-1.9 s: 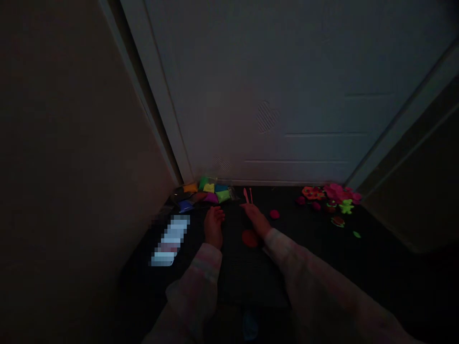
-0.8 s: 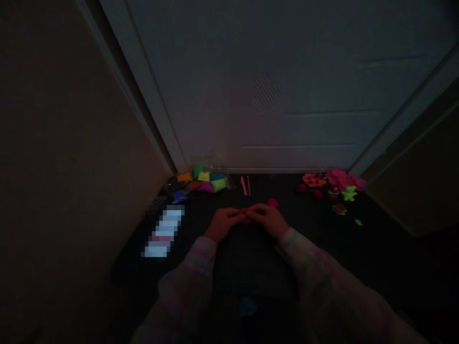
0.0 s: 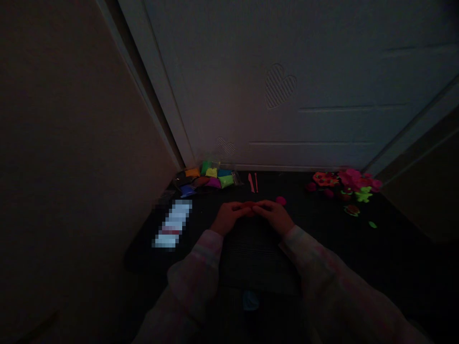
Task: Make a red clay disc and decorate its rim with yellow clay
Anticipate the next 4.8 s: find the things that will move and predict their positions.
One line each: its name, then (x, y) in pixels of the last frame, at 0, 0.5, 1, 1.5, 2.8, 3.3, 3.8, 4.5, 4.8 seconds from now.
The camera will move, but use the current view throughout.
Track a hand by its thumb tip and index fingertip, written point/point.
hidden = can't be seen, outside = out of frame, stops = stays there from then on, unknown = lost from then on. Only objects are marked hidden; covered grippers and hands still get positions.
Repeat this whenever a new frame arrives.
left hand: (250, 210)/(253, 210) (250, 208)/(252, 207) (252, 210)/(253, 208) (253, 210)/(252, 207) (249, 206)/(250, 205) (248, 204)/(249, 202) (250, 206)/(250, 204) (248, 205)/(248, 203) (248, 204)/(250, 200)

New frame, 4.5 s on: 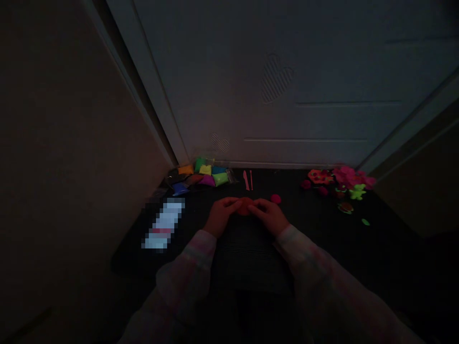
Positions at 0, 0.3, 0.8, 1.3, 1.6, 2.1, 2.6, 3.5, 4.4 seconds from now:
red clay disc: (245, 205) (244, 205) (244, 204) (243, 202) (245, 203) (248, 198) (248, 199) (247, 205) (247, 224)
left hand: (242, 203)/(243, 201) (242, 202)/(244, 199) (240, 201)/(242, 197) (239, 199)/(240, 196) (240, 200)/(241, 197) (244, 205)/(245, 204) (248, 208)/(248, 210) (247, 209)/(248, 210) (231, 197)/(234, 198)

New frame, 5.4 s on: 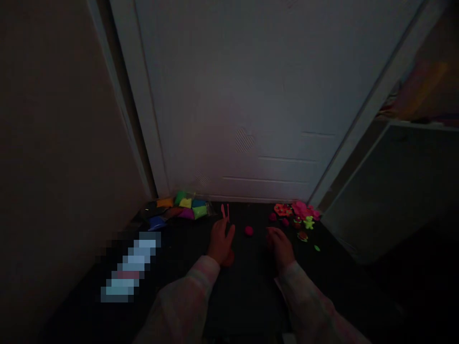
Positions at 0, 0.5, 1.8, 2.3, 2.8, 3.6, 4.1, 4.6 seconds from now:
left hand: (232, 225)/(229, 217) (253, 244)/(244, 225) (244, 226)/(238, 208) (251, 245)/(243, 227) (248, 241)/(240, 225) unknown
right hand: (269, 230)/(266, 229) (261, 256)/(257, 255) stops

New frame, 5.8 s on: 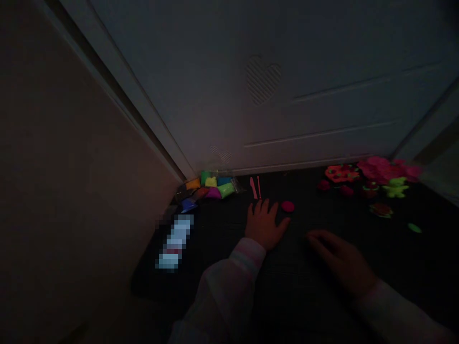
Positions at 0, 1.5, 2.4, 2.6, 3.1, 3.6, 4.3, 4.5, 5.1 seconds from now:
red clay disc: hidden hidden (257, 235) (257, 235) (254, 243) (253, 222) hidden hidden hidden
left hand: (290, 220)/(278, 204) (289, 218)/(278, 203) (241, 210)/(244, 211) (240, 209)/(245, 210) (235, 205)/(241, 205) (234, 208)/(238, 205) (283, 213)/(273, 194) (272, 205)/(265, 190) (281, 212)/(269, 194)
right hand: (309, 238)/(304, 237) (295, 218)/(294, 219) (263, 231)/(260, 224) (259, 237)/(256, 228) (261, 249)/(254, 243) (261, 230)/(252, 226) (288, 217)/(282, 210) (292, 213)/(286, 208) (296, 210)/(292, 205)

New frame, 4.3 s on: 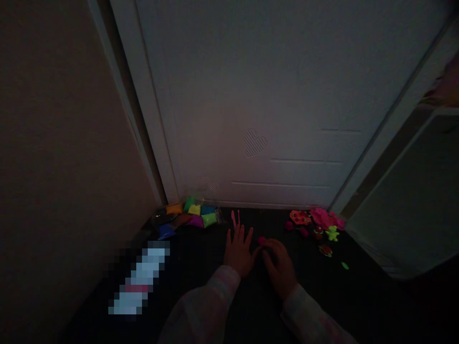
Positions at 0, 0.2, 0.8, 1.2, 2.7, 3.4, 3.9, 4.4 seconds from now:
left hand: (260, 249)/(252, 230) (251, 240)/(246, 225) (258, 248)/(249, 230) (242, 231)/(237, 218) (255, 241)/(251, 224) (201, 232)/(199, 224) (199, 231)/(199, 225) (192, 230)/(192, 224)
right hand: (264, 253)/(260, 245) (267, 249)/(263, 244) (271, 247)/(267, 242) (273, 246)/(271, 242) (275, 244)/(273, 240) (227, 255)/(224, 247) (213, 269)/(210, 250) (245, 260)/(243, 244)

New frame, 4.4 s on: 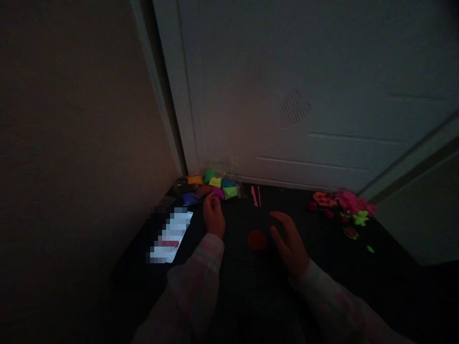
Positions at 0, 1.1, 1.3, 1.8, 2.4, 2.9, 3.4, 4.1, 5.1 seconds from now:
left hand: (216, 198)/(215, 193) (218, 197)/(217, 192) (223, 197)/(221, 192) (223, 197)/(221, 193) (277, 216)/(275, 201) (264, 203)/(260, 193) (273, 213)/(273, 201) (265, 208)/(264, 196) (274, 217)/(268, 199)
right hand: (272, 230)/(270, 216) (280, 211)/(272, 202) (271, 229)/(267, 217) (235, 227)/(232, 213) (340, 205)/(337, 201) (338, 206)/(336, 202) (337, 206)/(334, 201) stops

